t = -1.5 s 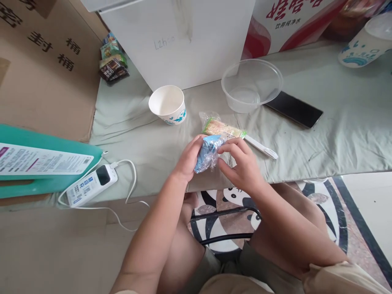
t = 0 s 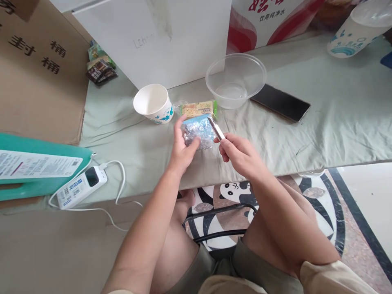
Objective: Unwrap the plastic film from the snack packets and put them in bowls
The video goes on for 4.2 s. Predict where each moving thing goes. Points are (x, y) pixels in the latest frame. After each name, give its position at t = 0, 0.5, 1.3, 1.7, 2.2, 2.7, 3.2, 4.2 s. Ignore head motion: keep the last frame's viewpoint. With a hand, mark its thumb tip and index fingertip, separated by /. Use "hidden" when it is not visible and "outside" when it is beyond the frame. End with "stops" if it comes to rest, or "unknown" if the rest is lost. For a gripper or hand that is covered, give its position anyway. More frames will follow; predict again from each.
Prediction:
blue snack packet: (198, 130) (186, 122) (212, 139) (208, 143) (202, 141) (207, 144) (210, 143) (194, 149)
clear plastic film: (199, 134) (184, 125) (210, 141) (201, 144) (200, 142) (202, 148) (209, 148) (187, 155)
white utility knife: (219, 133) (205, 147) (241, 141) stops
left hand: (204, 136)/(186, 116) (192, 134)/(171, 113) (208, 146)/(204, 138) (186, 141)/(180, 136) (167, 139)/(159, 126) (195, 148)/(194, 148) (204, 155)/(201, 152) (168, 121)/(166, 134)
right hand: (220, 140)/(219, 149) (208, 154)/(215, 166) (229, 143)/(224, 134) (223, 148)/(219, 147) (256, 133)/(250, 126) (232, 140)/(224, 142) (242, 128)/(234, 127) (209, 165)/(194, 161)

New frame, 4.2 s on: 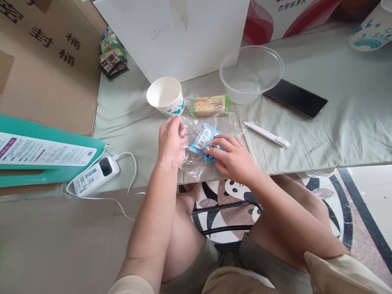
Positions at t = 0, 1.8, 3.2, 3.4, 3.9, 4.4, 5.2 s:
blue snack packet: (206, 142) hidden (248, 80) stops
clear plastic film: (199, 147) (185, 151) (216, 144) (215, 143) (212, 136) (207, 152) (207, 168)
left hand: (182, 112)/(179, 126) (151, 109)/(152, 129) (186, 125)/(188, 128) (185, 122)/(183, 126) (182, 127)/(179, 125) (168, 125)/(172, 142) (179, 163)/(190, 137)

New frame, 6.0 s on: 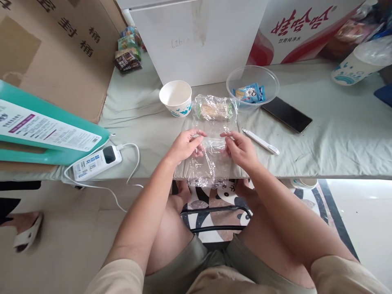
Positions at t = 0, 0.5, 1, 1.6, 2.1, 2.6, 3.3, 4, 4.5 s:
green-edged cracker packet: (216, 109) (216, 109) (216, 109) (216, 109) (216, 109) (216, 109) (216, 109) (227, 121) (222, 136)
clear plastic film: (213, 143) (215, 156) (216, 142) (214, 145) (216, 140) (197, 128) (188, 113) (180, 99) (180, 99)
clear plastic film: (213, 109) (213, 109) (213, 109) (213, 109) (213, 109) (213, 109) (213, 109) (224, 121) (226, 141)
left hand: (206, 139)/(207, 137) (198, 134)/(198, 145) (209, 143)/(208, 135) (202, 139)/(198, 136) (197, 137)/(196, 128) (197, 130)/(194, 126) unknown
right hand: (222, 138)/(219, 136) (237, 133)/(226, 139) (224, 139)/(227, 136) (231, 138)/(227, 134) (225, 142)/(229, 137) (233, 135)/(228, 136) (229, 137)/(226, 140) (245, 136)/(241, 140) (237, 170)/(235, 139)

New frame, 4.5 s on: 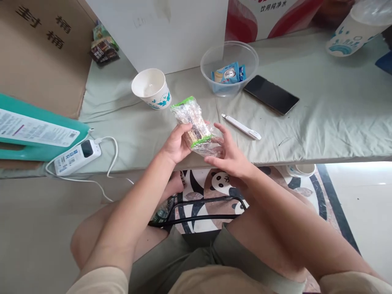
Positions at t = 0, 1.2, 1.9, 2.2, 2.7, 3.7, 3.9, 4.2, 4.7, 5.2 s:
green-edged cracker packet: (192, 123) (198, 129) (184, 125) (190, 126) (159, 118) (195, 136) (198, 134) (200, 133) (196, 136) (198, 139)
clear plastic film: (197, 129) (199, 127) (186, 124) (191, 123) (161, 117) (197, 133) (194, 131) (195, 128) (192, 135) (177, 137)
white utility knife: (242, 127) (242, 127) (203, 137) (198, 137) (193, 148) (240, 124) stops
left hand: (194, 125)/(202, 123) (203, 135)/(198, 121) (184, 118)/(179, 117) (188, 120)/(185, 119) (145, 108)/(154, 108) (182, 134)/(183, 135) (160, 126)/(158, 125) (169, 127)/(165, 122) (165, 127)/(164, 131) (156, 106)/(158, 110)
right hand: (205, 159)/(209, 126) (204, 124)/(214, 128) (201, 125)/(204, 131) (191, 128)/(195, 139) (195, 148)/(200, 158) (224, 135)/(216, 139) (240, 130)/(233, 133) (230, 128)/(225, 121) (225, 127)/(222, 129) (197, 148)/(189, 140)

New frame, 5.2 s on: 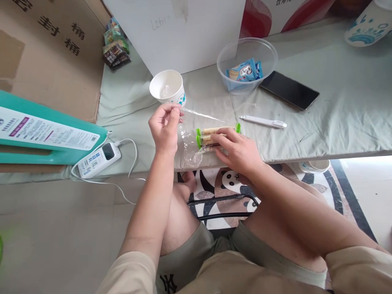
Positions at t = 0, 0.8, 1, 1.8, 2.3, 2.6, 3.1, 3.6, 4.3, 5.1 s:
green-edged cracker packet: (217, 137) (216, 144) (238, 131) (249, 67) stops
clear plastic film: (197, 136) (199, 132) (199, 135) (212, 142) (204, 140) (207, 134) (207, 137) (213, 136) (216, 130) (211, 132)
left hand: (179, 105)/(179, 109) (176, 117)/(173, 104) (178, 120)/(177, 109) (184, 122)/(186, 109) (174, 120)/(169, 111) (168, 114)/(151, 108) (171, 114)/(160, 108) (183, 127)/(175, 110) (178, 118)/(175, 118) (184, 131)/(179, 113)
right hand: (218, 146)/(208, 139) (223, 145)/(216, 141) (239, 139)/(239, 128) (251, 52)/(252, 47) (232, 138)/(228, 126) (248, 119)/(247, 113) (243, 122)/(237, 118) (254, 111)/(253, 113) (256, 108)/(253, 111) (246, 133)/(245, 117)

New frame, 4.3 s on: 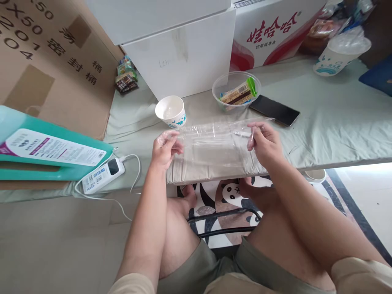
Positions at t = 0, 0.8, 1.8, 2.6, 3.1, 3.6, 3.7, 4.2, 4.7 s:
clear plastic film: (214, 145) (210, 146) (214, 152) (209, 147) (213, 157) (208, 128) (208, 129) (212, 144) (211, 154)
left hand: (181, 135)/(178, 135) (186, 146)/(181, 130) (183, 135)/(175, 128) (192, 140)/(179, 127) (210, 151)/(199, 136) (196, 141)/(188, 135) (202, 147)/(195, 136) (204, 155)/(205, 155) (195, 141)/(196, 142)
right hand: (247, 125)/(245, 128) (241, 147)/(239, 133) (233, 137)/(237, 142) (217, 155)/(224, 132) (215, 161)/(208, 150) (232, 142)/(228, 141) (231, 147)/(227, 138) (226, 156)/(228, 158) (221, 152)/(223, 152)

